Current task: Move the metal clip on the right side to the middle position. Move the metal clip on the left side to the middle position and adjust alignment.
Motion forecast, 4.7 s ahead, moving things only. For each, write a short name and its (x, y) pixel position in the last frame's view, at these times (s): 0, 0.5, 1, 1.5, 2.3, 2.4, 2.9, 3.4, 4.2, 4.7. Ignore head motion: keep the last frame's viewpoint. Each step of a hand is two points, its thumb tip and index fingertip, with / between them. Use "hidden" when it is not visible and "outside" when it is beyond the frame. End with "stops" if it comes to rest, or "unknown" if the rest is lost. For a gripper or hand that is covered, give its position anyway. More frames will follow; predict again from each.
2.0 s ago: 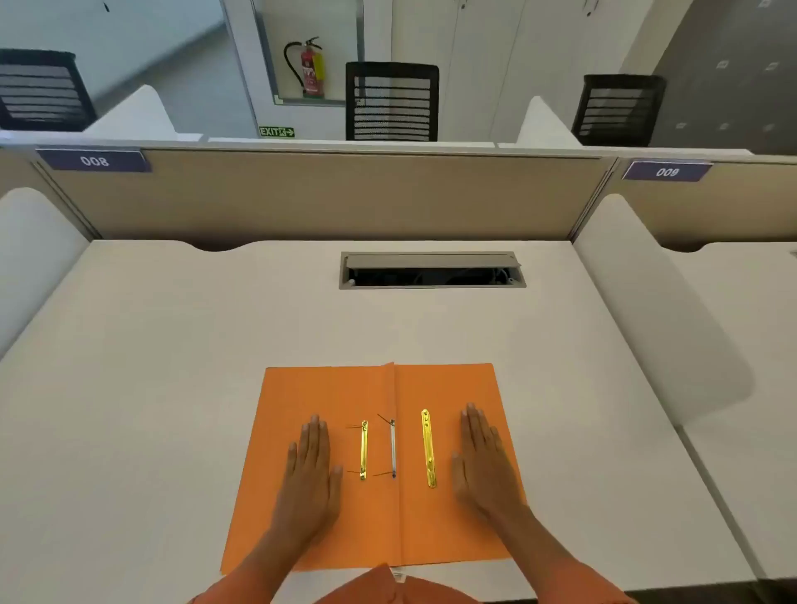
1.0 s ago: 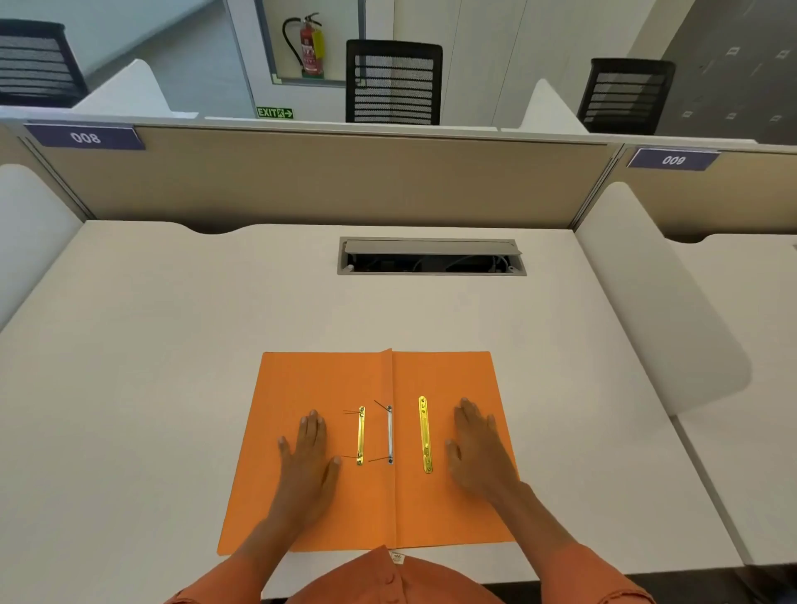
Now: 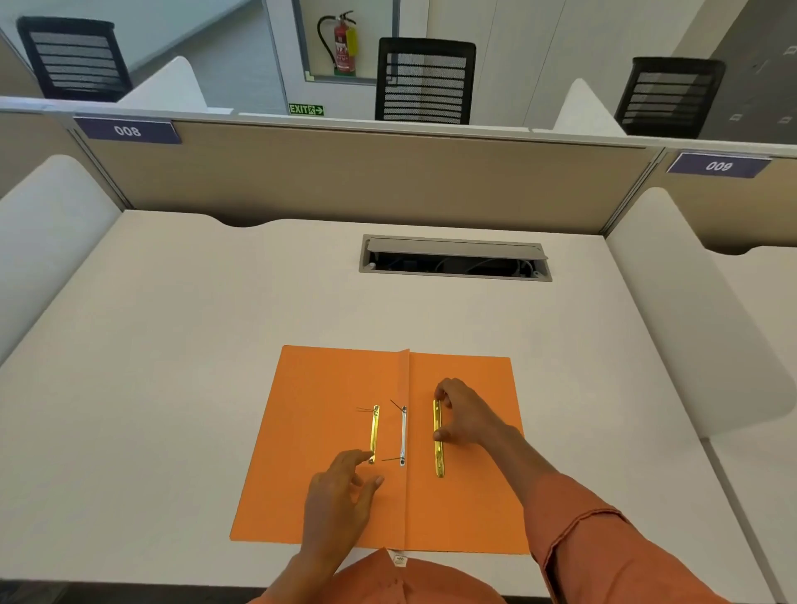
gold metal clip bar: (438, 438) (439, 439) (433, 438) (405, 436) (402, 435) stops
left hand: (381, 484)/(372, 458) (384, 478)/(382, 456) (382, 469)/(389, 462) (393, 462)/(400, 456) (391, 465)/(399, 459) (391, 465)/(400, 460) (384, 453)/(389, 446) (386, 418)/(389, 406) (386, 418)/(395, 411) (388, 417)/(395, 409)
right hand: (432, 441)/(438, 400) (433, 446)/(441, 402) (435, 432)/(438, 400) (405, 424)/(411, 393) (402, 425)/(407, 394) (401, 424)/(406, 393) (404, 424)/(408, 394) (396, 421)/(404, 395) stops

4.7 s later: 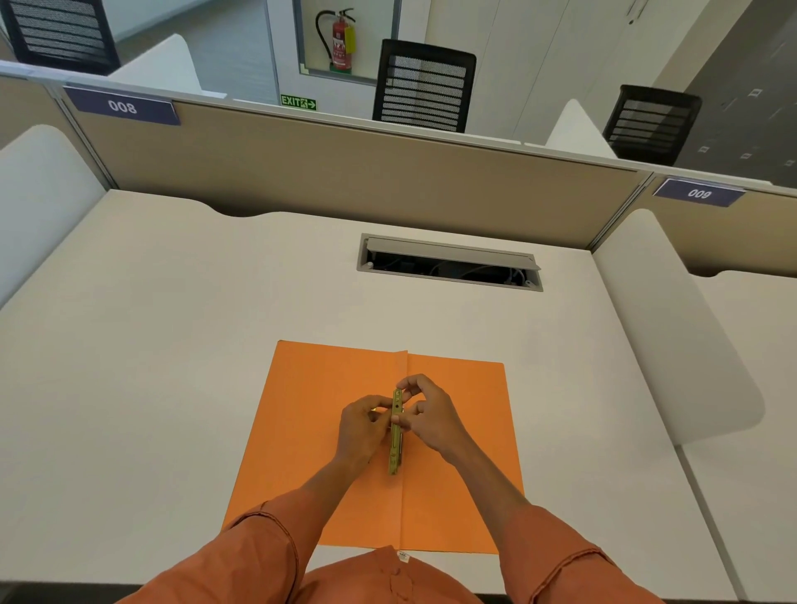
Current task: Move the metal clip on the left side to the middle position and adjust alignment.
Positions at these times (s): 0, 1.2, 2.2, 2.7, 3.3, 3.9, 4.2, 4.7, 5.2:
left hand: (386, 416)/(393, 409) (382, 414)/(393, 409) (387, 468)/(405, 449) (396, 474)/(407, 450) (401, 483)/(405, 451) stops
right hand: (398, 419)/(400, 392) (399, 418)/(404, 393) (393, 427)/(401, 401) (396, 428)/(403, 400) (415, 412)/(413, 413) (410, 406)/(409, 408) (413, 403)/(408, 406) (409, 401)/(402, 399) (403, 403)/(397, 392)

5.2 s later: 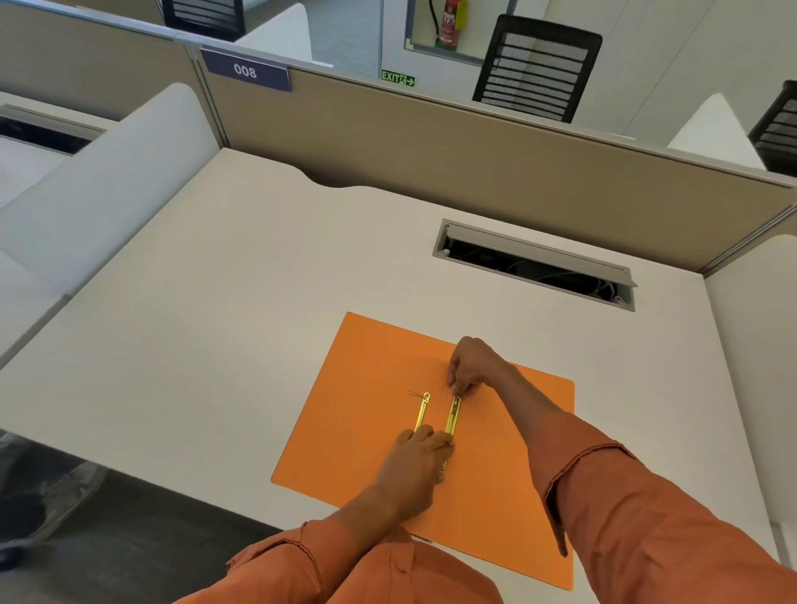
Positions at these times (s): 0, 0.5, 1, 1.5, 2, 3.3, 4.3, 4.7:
left hand: (441, 475)/(452, 445) (440, 477)/(451, 445) (441, 478)/(452, 441) (422, 461)/(445, 441) (411, 434)/(448, 435) (410, 439)/(450, 437) stops
right hand: (459, 398)/(454, 385) (464, 398)/(468, 385) (466, 396)/(469, 386) (439, 449)/(448, 459) (451, 466)/(449, 466) (445, 472)/(438, 471) (448, 473)/(440, 478) (440, 473)/(435, 480)

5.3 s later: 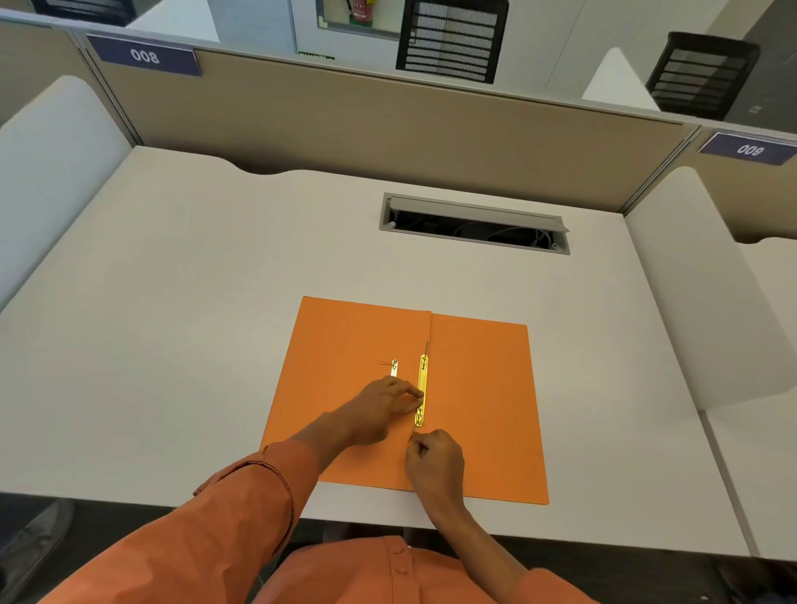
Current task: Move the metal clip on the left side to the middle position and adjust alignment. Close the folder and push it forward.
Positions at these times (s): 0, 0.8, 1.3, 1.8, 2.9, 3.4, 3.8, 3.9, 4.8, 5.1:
orange paper folder: (411, 396) (411, 396) (411, 396) (411, 396) (414, 394) (470, 404) (475, 400) stops
left hand: (387, 409)/(423, 396) (388, 409)/(424, 396) (396, 412)/(425, 395) (350, 397)/(339, 375) (287, 357)/(292, 361) (422, 352)/(420, 351) (421, 388)/(413, 387) (420, 396)/(407, 391) (422, 401)/(408, 396) (426, 402)/(425, 401)
right hand: (414, 438)/(409, 438) (422, 437)/(417, 440) (422, 438)/(425, 443) (443, 437)/(451, 431) (424, 444)/(437, 427) (451, 422)/(453, 415) (526, 402)/(507, 401) (546, 403)/(522, 405) (538, 434)/(541, 424) (541, 434)/(543, 425)

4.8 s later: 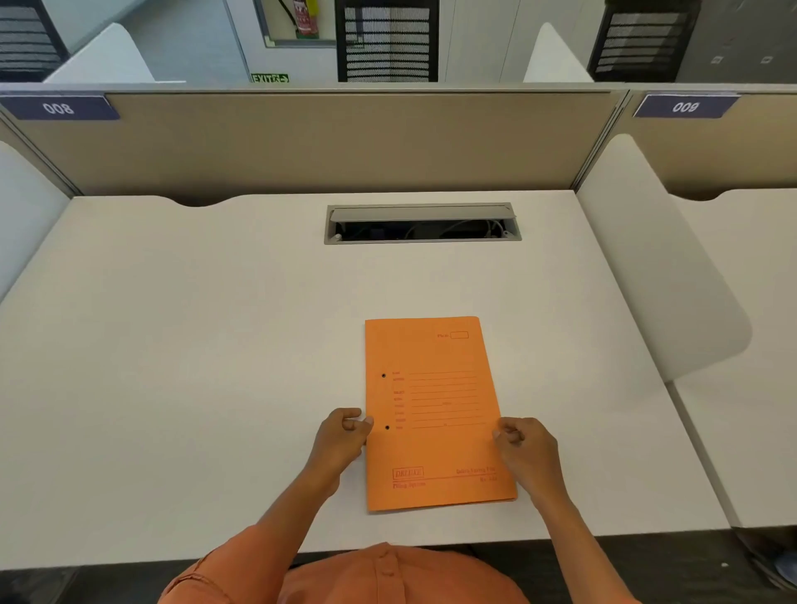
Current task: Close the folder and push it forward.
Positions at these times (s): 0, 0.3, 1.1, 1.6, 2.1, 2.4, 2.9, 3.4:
orange paper folder: (432, 410) (432, 409) (414, 391) (309, 324) (249, 271) (251, 262) (259, 251) (259, 243)
left hand: (370, 416)/(359, 412) (375, 417)/(376, 415) (353, 404)/(353, 389) (244, 343)/(241, 333) (197, 286)/(192, 280) (206, 276)/(199, 270) (231, 280)/(214, 260) (232, 272)/(216, 254)
right hand: (497, 432)/(501, 421) (500, 431)/(503, 421) (485, 424)/(483, 410) (384, 367)/(362, 337) (310, 307)/(287, 285) (306, 296)/(287, 281) (283, 288)/(319, 257) (282, 279)/(314, 254)

